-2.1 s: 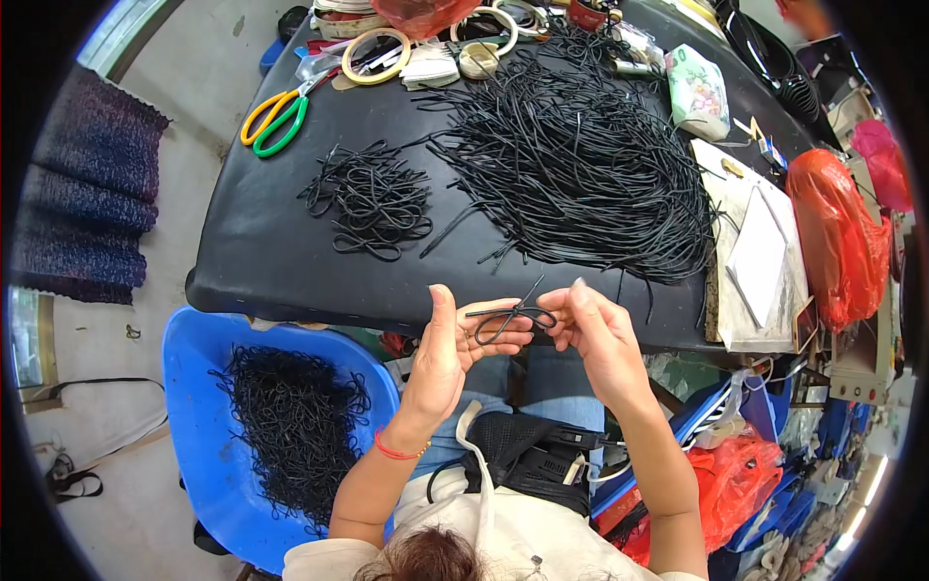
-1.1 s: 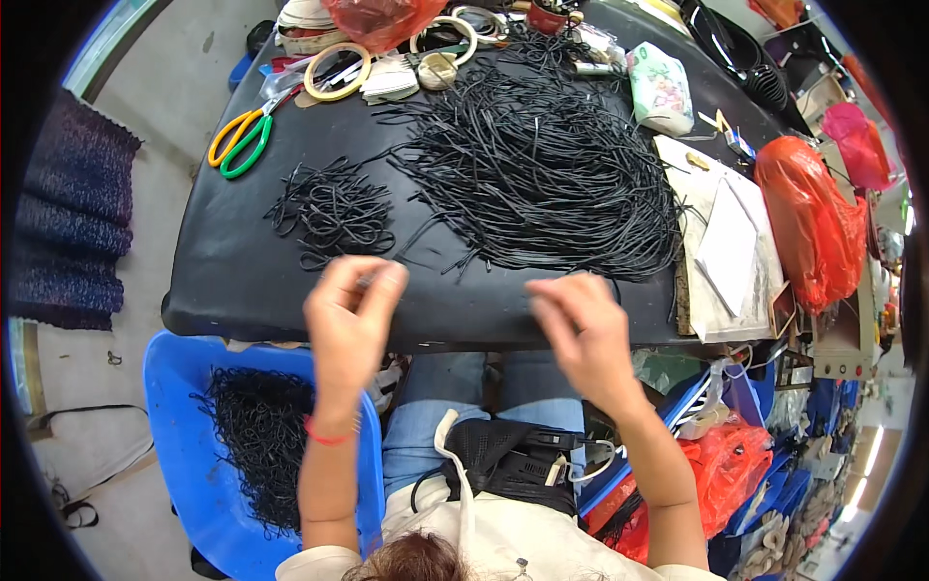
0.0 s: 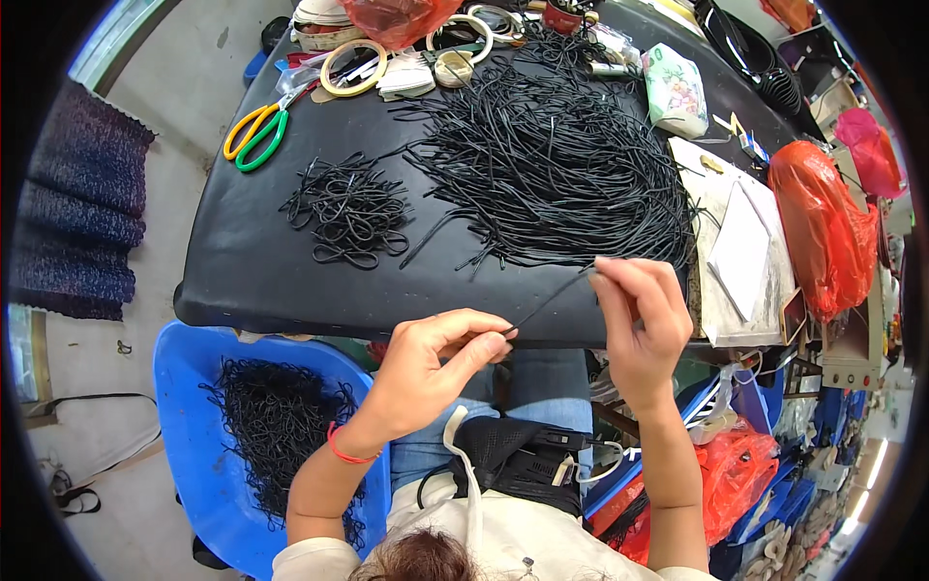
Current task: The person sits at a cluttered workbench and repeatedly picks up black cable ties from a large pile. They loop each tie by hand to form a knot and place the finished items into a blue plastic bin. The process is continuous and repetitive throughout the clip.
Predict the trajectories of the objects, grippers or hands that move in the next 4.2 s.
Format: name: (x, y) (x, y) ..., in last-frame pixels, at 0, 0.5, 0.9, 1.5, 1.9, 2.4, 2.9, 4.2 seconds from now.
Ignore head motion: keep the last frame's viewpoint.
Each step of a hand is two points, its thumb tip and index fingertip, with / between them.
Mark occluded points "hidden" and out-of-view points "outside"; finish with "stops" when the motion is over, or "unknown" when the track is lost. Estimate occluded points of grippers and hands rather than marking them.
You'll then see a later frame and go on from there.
black cord: (549, 299) (498, 285) (499, 301) (529, 322) (509, 307) (507, 307) (517, 338) (510, 329)
left hand: (496, 335)/(504, 322) (483, 296)/(499, 283) (485, 304)/(499, 302) (512, 349)/(522, 322) (495, 319)/(501, 295) (502, 326)/(491, 313) (514, 355)/(510, 324) (503, 342)/(508, 334)
right hand: (597, 281)/(604, 262) (511, 313)/(508, 285) (525, 316)/(518, 298) (559, 291)/(552, 279) (519, 350)/(503, 328) (507, 319)/(518, 323) (518, 303)/(516, 305) (526, 324)/(522, 328)

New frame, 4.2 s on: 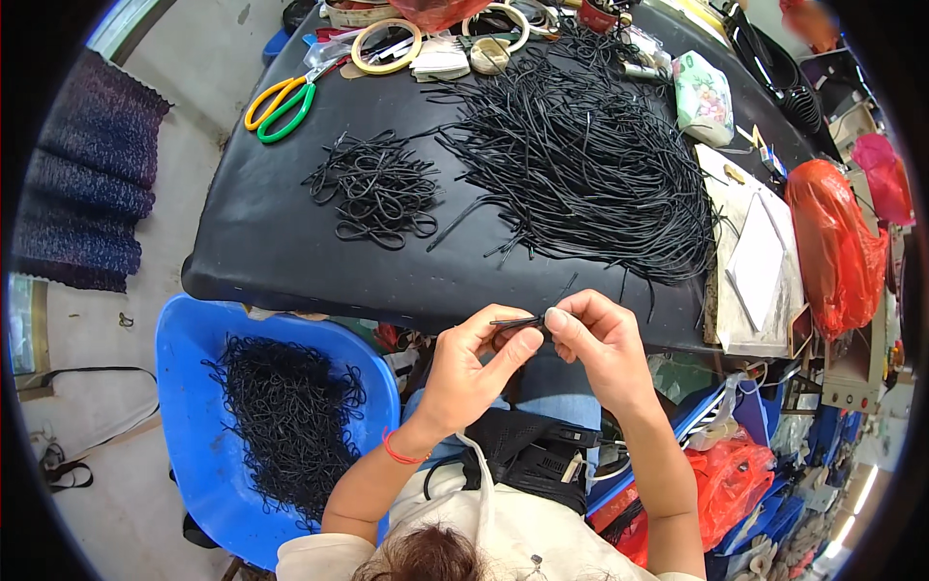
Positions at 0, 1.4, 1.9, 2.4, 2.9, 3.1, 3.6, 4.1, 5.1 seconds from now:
black cord: (537, 320) (557, 298) (556, 305) (534, 282) (548, 295) (544, 299) (364, 220) hidden hidden
black cord: hidden hidden hidden hidden hidden hidden hidden (531, 276) (503, 269)
left hand: (529, 332)/(534, 324) (568, 324)/(560, 278) (553, 309)/(566, 309) (523, 282)/(532, 273) (545, 308)/(545, 305) (539, 306)/(542, 308) (381, 211)/(369, 205) (500, 287)/(514, 257) (504, 285)/(516, 277)
right hand: (554, 316)/(548, 320) (595, 259)/(569, 285) (570, 278)/(552, 287) (599, 278)/(571, 268) (562, 312)/(556, 302) (557, 317)/(551, 307) (565, 252)/(566, 239) (554, 291)/(554, 276) (531, 300)/(529, 276)

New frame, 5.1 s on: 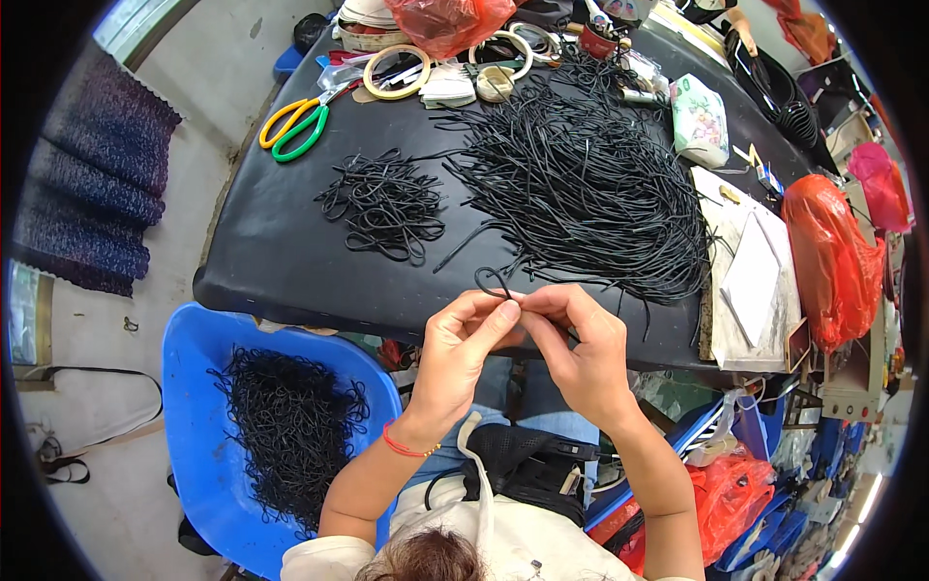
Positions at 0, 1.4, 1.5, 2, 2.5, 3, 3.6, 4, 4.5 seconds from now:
black cord: (504, 289) (457, 294) (457, 292) (442, 293) (547, 410) (534, 350) (538, 335) (534, 382) (547, 376)
left hand: (504, 304)/(516, 297) (455, 311)/(455, 306) (455, 309)/(454, 307) (439, 310)/(447, 315) (536, 417)/(538, 405) (517, 356)/(528, 337) (527, 352)/(523, 332) (532, 391)/(527, 337) (541, 388)/(530, 358)
right hand: (530, 318)/(528, 296) (455, 84)/(457, 80) (456, 80)/(456, 78) (443, 217)/(434, 206) (574, 407)/(576, 394) (540, 397)/(524, 373) (535, 353)/(544, 356) (547, 358)/(544, 352) (569, 335)/(560, 348)

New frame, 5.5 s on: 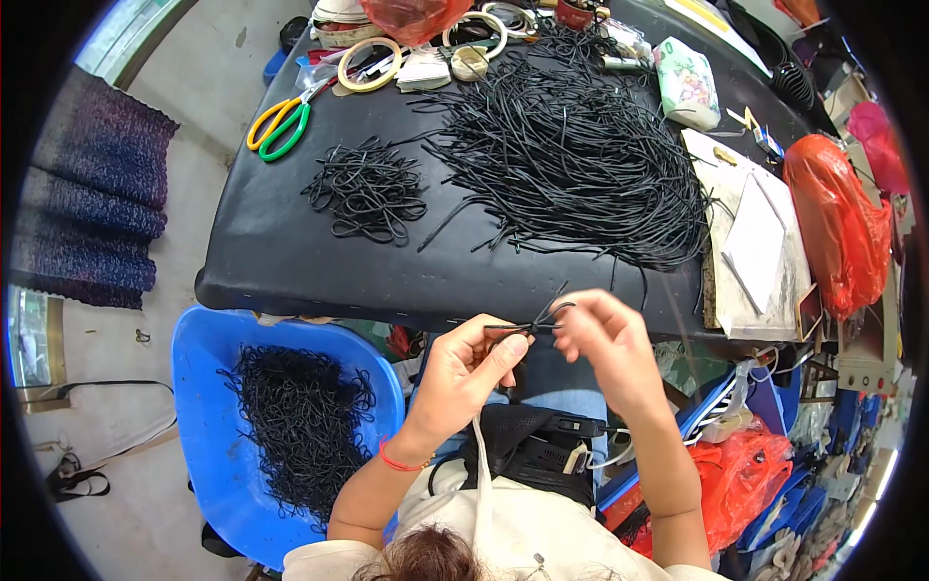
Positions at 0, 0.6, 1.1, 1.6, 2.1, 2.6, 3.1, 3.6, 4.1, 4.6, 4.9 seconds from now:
black cord: (533, 325) (550, 301) (542, 313) (543, 314) (542, 316) (488, 236) hidden hidden hidden hidden (560, 143)
beige tape roll: (370, 64) (370, 64) (370, 64) (363, 69) (374, 79) (385, 89) (378, 111) (452, 70) (477, 104) (478, 135) (411, 61)
tied bundle of white and tan pieces: (422, 70) (422, 70) (420, 71) (389, 84) (403, 81) (346, 37) (364, 53) (333, 90) (312, 120) stops
small clear plastic bag: (315, 76) (315, 76) (315, 76) (315, 76) (315, 76) hidden hidden hidden (258, 59) hidden hidden
left hand: (521, 343)/(528, 337) (426, 75)/(425, 63) (412, 84)/(411, 72) (347, 104)/(359, 86) (356, 101)/(368, 80) (333, 62)/(340, 51) (338, 76)/(355, 58) (336, 88)/(329, 73) (256, 66)/(248, 63) (438, 116)/(449, 78) (411, 55)/(404, 35)
right hand: (566, 305)/(559, 307) (565, 300)/(560, 308) (557, 307)/(557, 317) (561, 310)/(555, 319) (556, 312)/(560, 320) (507, 225)/(509, 223) (394, 98)/(391, 91) (474, 78)/(477, 67) (511, 110)/(513, 98) (500, 147)/(503, 134) (563, 146)/(549, 150)

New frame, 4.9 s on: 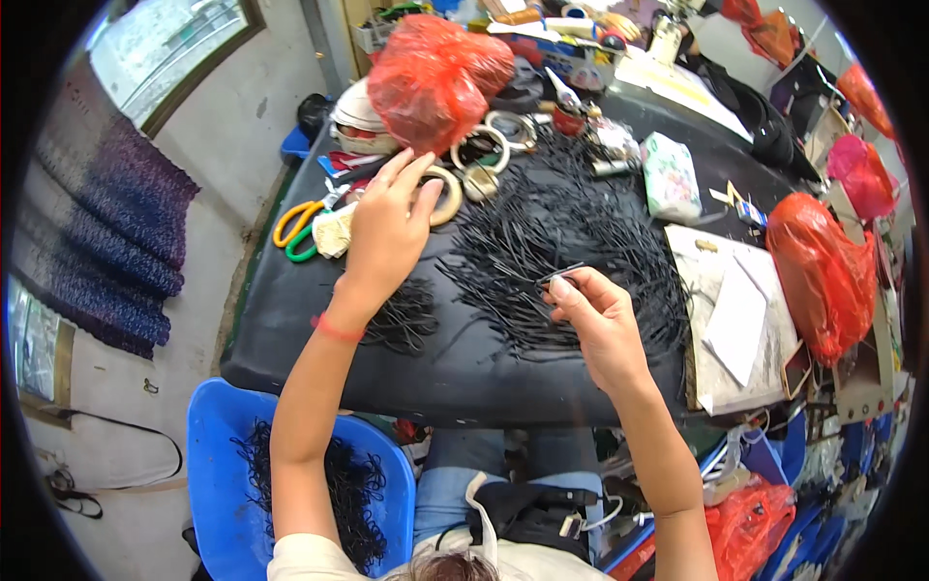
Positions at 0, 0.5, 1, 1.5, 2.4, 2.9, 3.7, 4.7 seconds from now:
black cord: (557, 279) (552, 408) (543, 421) (526, 417) (546, 434) (544, 424) (536, 427) hidden
left hand: (436, 192)/(430, 169) (544, 418)/(544, 407) (536, 425)/(535, 430) (515, 411)/(529, 400) (537, 437)/(549, 433) (538, 435)/(543, 431) (533, 438)/(539, 423) (513, 405)/(520, 388)
right hand: (560, 283)/(549, 284) (563, 411)/(558, 408) (556, 435)/(545, 424) (540, 444)/(531, 426) (565, 399)/(542, 410) (560, 427)/(556, 422) (549, 421)/(543, 417) (552, 360)/(563, 348)

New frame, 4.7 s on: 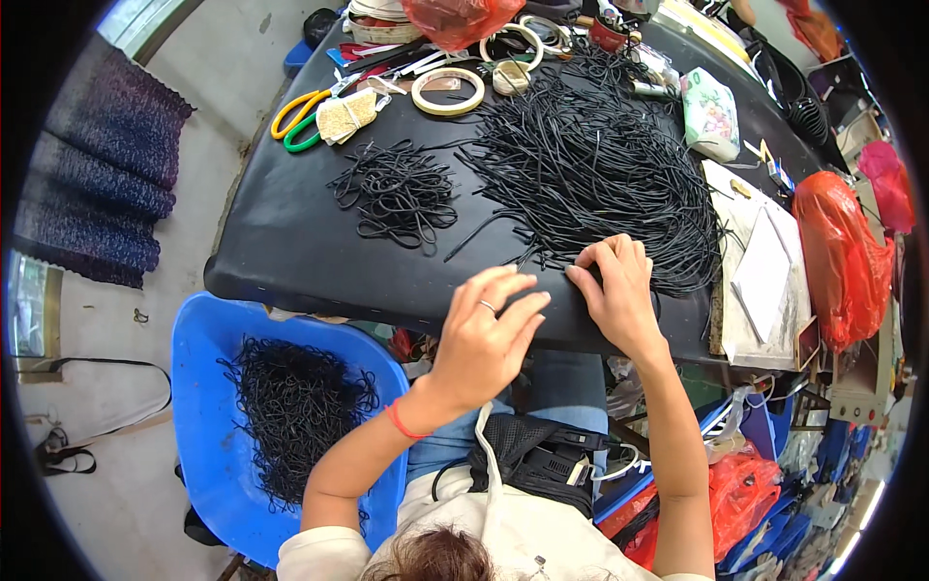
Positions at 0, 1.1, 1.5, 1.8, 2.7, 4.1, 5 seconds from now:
black cord: hidden (531, 291) (515, 284) (507, 289) (528, 309) (545, 343) (550, 347)
left hand: (533, 319)/(543, 298) (516, 316)/(525, 310) (515, 302)/(526, 294) (494, 291)/(508, 296) (517, 323)/(531, 307) (540, 365)/(539, 348) (548, 367)/(554, 361)
right hand: (575, 273)/(589, 262) (600, 273)/(605, 261) (538, 307)/(532, 288) (556, 315)/(554, 299) (547, 343)/(541, 325) (566, 300)/(559, 313) (559, 296)/(569, 331)

